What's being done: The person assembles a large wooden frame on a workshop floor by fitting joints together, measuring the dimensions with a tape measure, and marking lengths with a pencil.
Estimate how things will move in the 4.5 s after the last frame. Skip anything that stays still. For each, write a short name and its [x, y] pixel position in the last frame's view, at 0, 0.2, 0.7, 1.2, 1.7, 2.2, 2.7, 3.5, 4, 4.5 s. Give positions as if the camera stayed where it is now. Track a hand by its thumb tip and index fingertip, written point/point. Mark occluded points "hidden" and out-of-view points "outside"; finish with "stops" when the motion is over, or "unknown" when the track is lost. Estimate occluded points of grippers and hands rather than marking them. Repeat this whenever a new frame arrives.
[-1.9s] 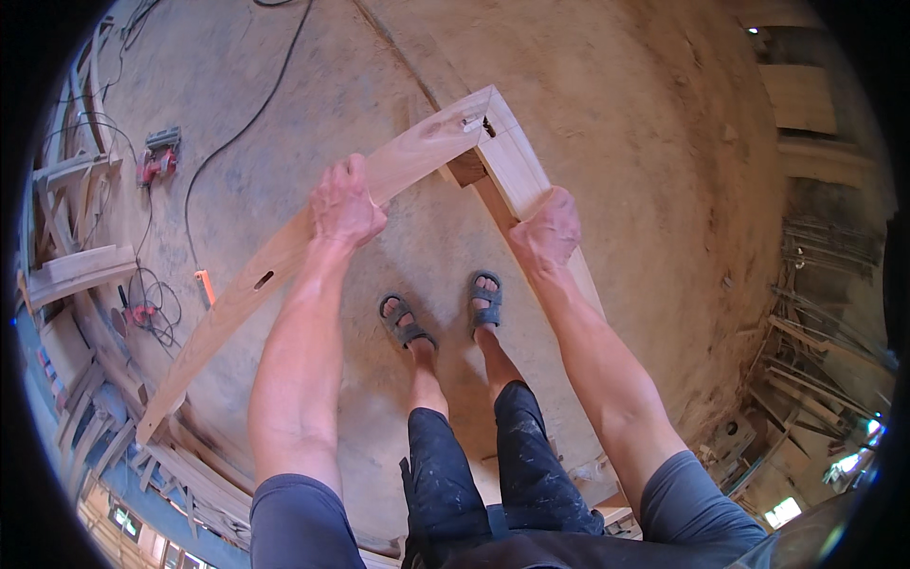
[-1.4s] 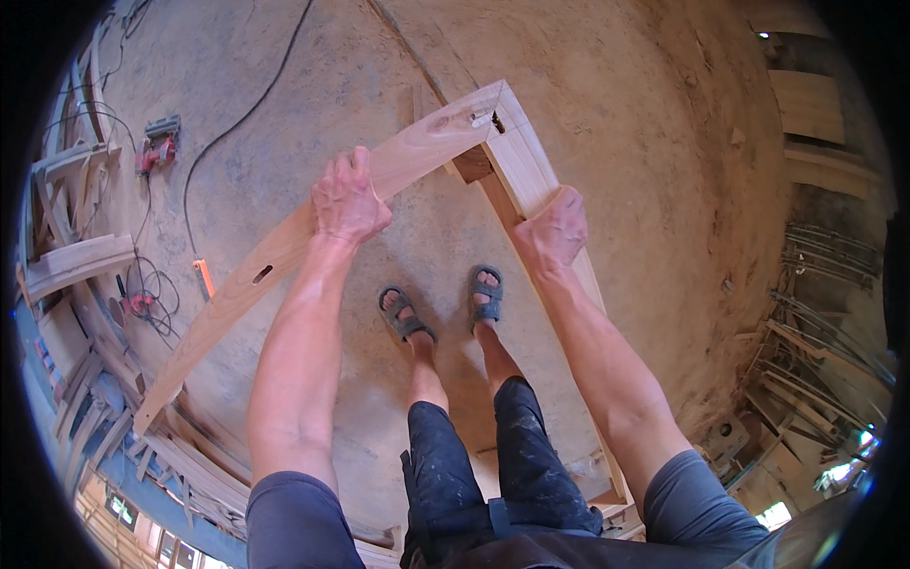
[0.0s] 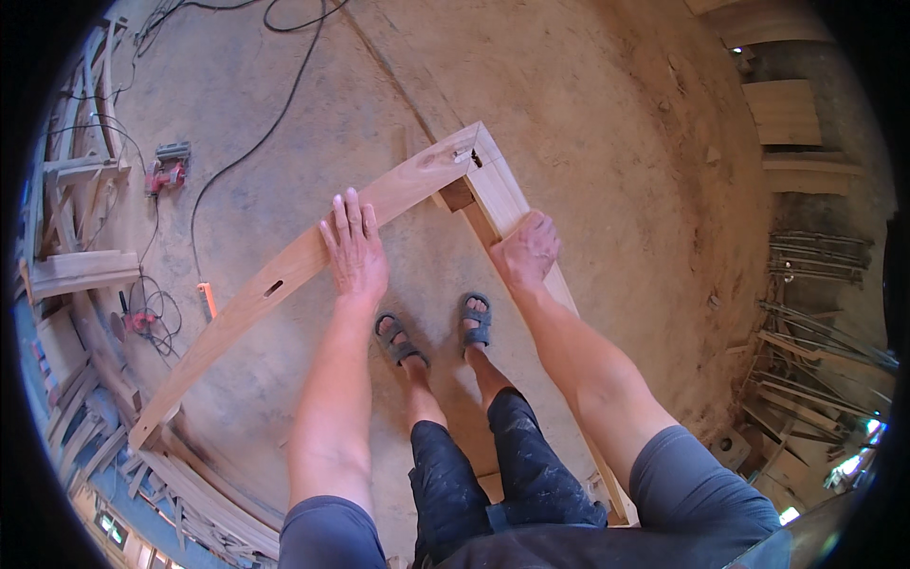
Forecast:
large rectangular wooden frame: [458, 156] [460, 156] [458, 157] [458, 157] [458, 157] [458, 157] [458, 157] [145, 420] stops
left hand: [365, 244]/[361, 202] [377, 303]/[371, 261] [408, 487]/[390, 470] [402, 496]/[390, 487] [338, 526]/[334, 520] [283, 515]/[285, 511] [191, 483]/[185, 489] [173, 464]/[169, 467] stops
right hand: [514, 237]/[527, 220] [517, 237]/[532, 218] [523, 297]/[562, 254] [514, 364]/[506, 334] [272, 423]/[262, 405] [182, 415]/[171, 402] [159, 422]/[143, 401] [161, 412]/[147, 404] stops

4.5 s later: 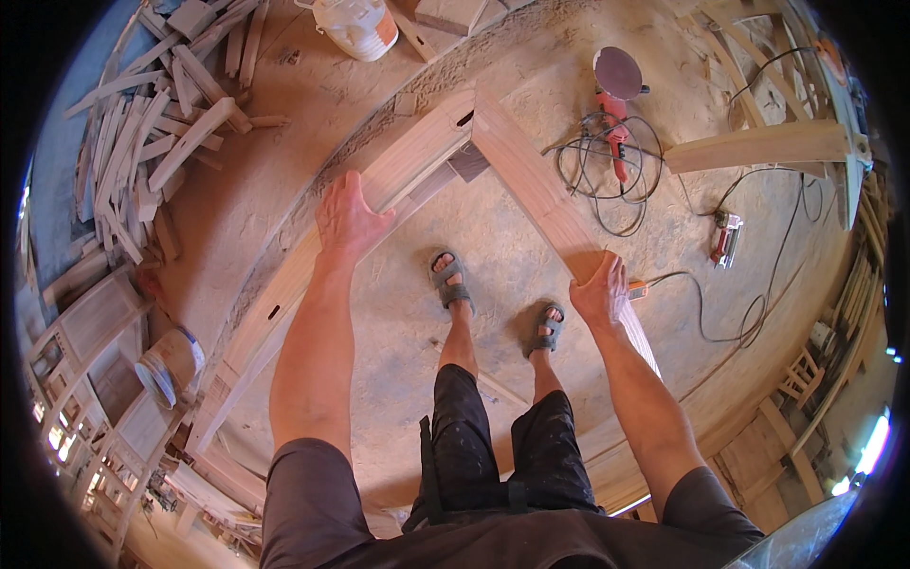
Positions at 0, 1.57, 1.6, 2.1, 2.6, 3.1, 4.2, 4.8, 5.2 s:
large rectangular wooden frame: [485, 121] [674, 439] stops
left hand: [386, 211]/[359, 186] [381, 226]/[352, 173] [385, 234]/[357, 181] [537, 394]/[559, 361] [659, 442]/[679, 430] [665, 452]/[680, 442] [671, 447]/[688, 442] [665, 459]/[673, 445] [673, 461]/[689, 449]
right hand: [579, 278]/[603, 256] [566, 311]/[612, 283] [564, 323]/[609, 298] [576, 460]/[579, 451] [618, 495]/[613, 493] [628, 491]/[634, 495] [594, 487]/[587, 484] [523, 476]/[511, 472] [553, 501]/[545, 498]

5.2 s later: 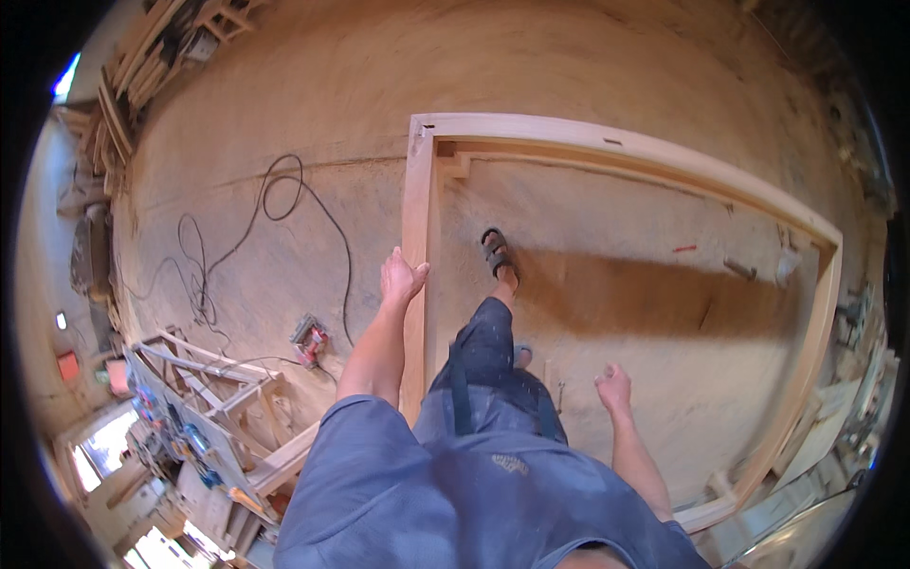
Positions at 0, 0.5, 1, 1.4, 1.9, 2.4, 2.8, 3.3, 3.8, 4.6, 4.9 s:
large rectangular wooden frame: [421, 156] [437, 143] [438, 144] [437, 144] [437, 142] [440, 141] [445, 143] [444, 146] [437, 159] [784, 210] [784, 210]
left hand: [428, 264]/[397, 246] [443, 192]/[410, 181] [442, 187]/[418, 183] [443, 186]/[419, 182] [441, 185]/[418, 182] [442, 187]/[418, 181] [446, 187]/[419, 181] [446, 190]/[417, 181] [441, 198]/[408, 178] [452, 248]/[434, 223] [529, 243]/[514, 219]
right hand: [596, 378]/[607, 365] [550, 152]/[545, 110] [548, 145]/[536, 119] [549, 143]/[536, 119] [550, 141]/[537, 121] [549, 142]/[537, 120] [552, 144]/[540, 124] [551, 144]/[539, 123] [568, 198]/[562, 161] [639, 347]/[652, 335] [680, 375]/[685, 367]

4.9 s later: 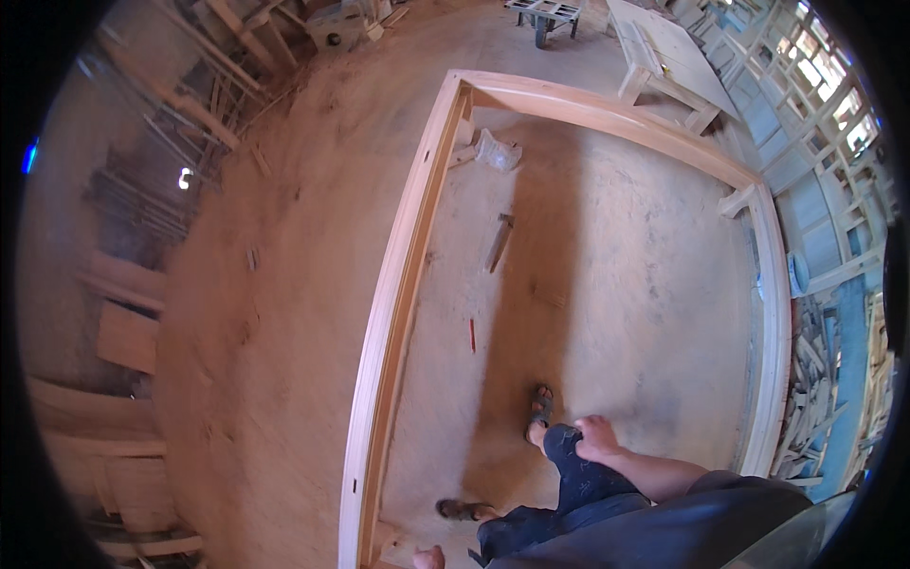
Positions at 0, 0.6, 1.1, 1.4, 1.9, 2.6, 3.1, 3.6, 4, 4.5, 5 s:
large rectangular wooden frame: [401, 249] [401, 249] [401, 249] [401, 249] [459, 123] [462, 129] [463, 127] [461, 126] [466, 127] [480, 122] [485, 127]
left hand: [440, 543]/[421, 545] [463, 362]/[443, 359] [459, 197]/[437, 198] [465, 154]/[444, 153] [456, 114]/[437, 109] [458, 115]/[441, 112] stops
right hand: [582, 441]/[578, 425] [629, 272]/[627, 260] [544, 112]/[543, 98] [514, 95]/[508, 76] [512, 99]/[508, 86] stops

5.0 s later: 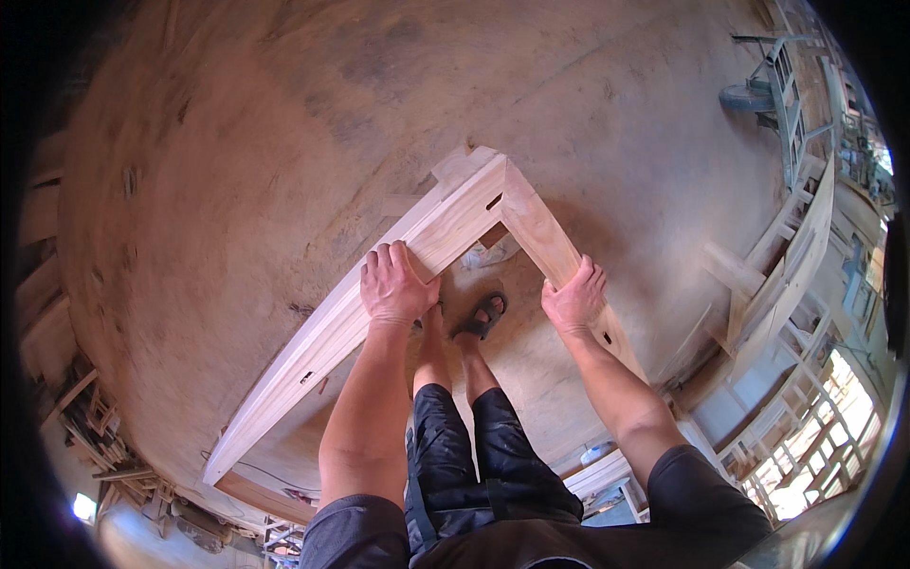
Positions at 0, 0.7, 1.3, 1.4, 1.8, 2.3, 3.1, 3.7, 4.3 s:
large rectangular wooden frame: [503, 188] [495, 193] [492, 190] [490, 189] [491, 190] [486, 192] [484, 192] [485, 192] [495, 187]
left hand: [432, 277]/[401, 247] [430, 275]/[394, 249] [429, 274]/[391, 247] [428, 274]/[390, 247] [425, 273]/[388, 250] [424, 275]/[384, 251] [424, 275]/[383, 249] [422, 274]/[386, 250] [433, 271]/[394, 246]

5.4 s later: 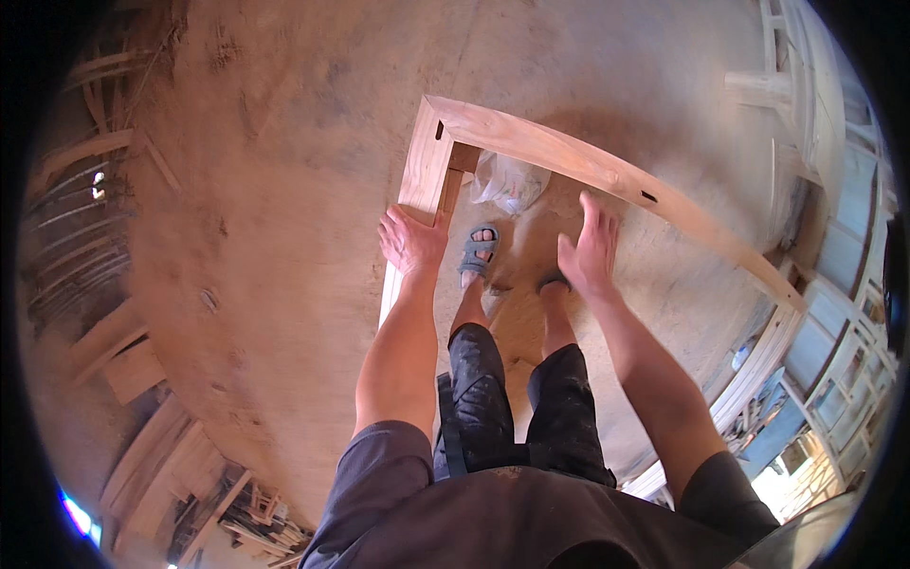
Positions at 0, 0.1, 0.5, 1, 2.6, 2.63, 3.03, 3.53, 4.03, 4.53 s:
large rectangular wooden frame: [444, 125] [445, 121] [785, 290] stops
left hand: [439, 217]/[400, 210] [439, 220]/[400, 207] [420, 241]/[374, 210] [412, 429]/[398, 417] [691, 301]/[685, 292] [702, 295]/[695, 288] [776, 292]/[776, 269] [779, 299]/[790, 280] stops
right hand: [565, 239]/[584, 197] [565, 290]/[576, 257] [576, 394]/[584, 376] [567, 459]/[562, 457] [631, 456]/[624, 455] [636, 457]/[629, 456] [751, 377]/[753, 377] [771, 342]/[777, 340] stops

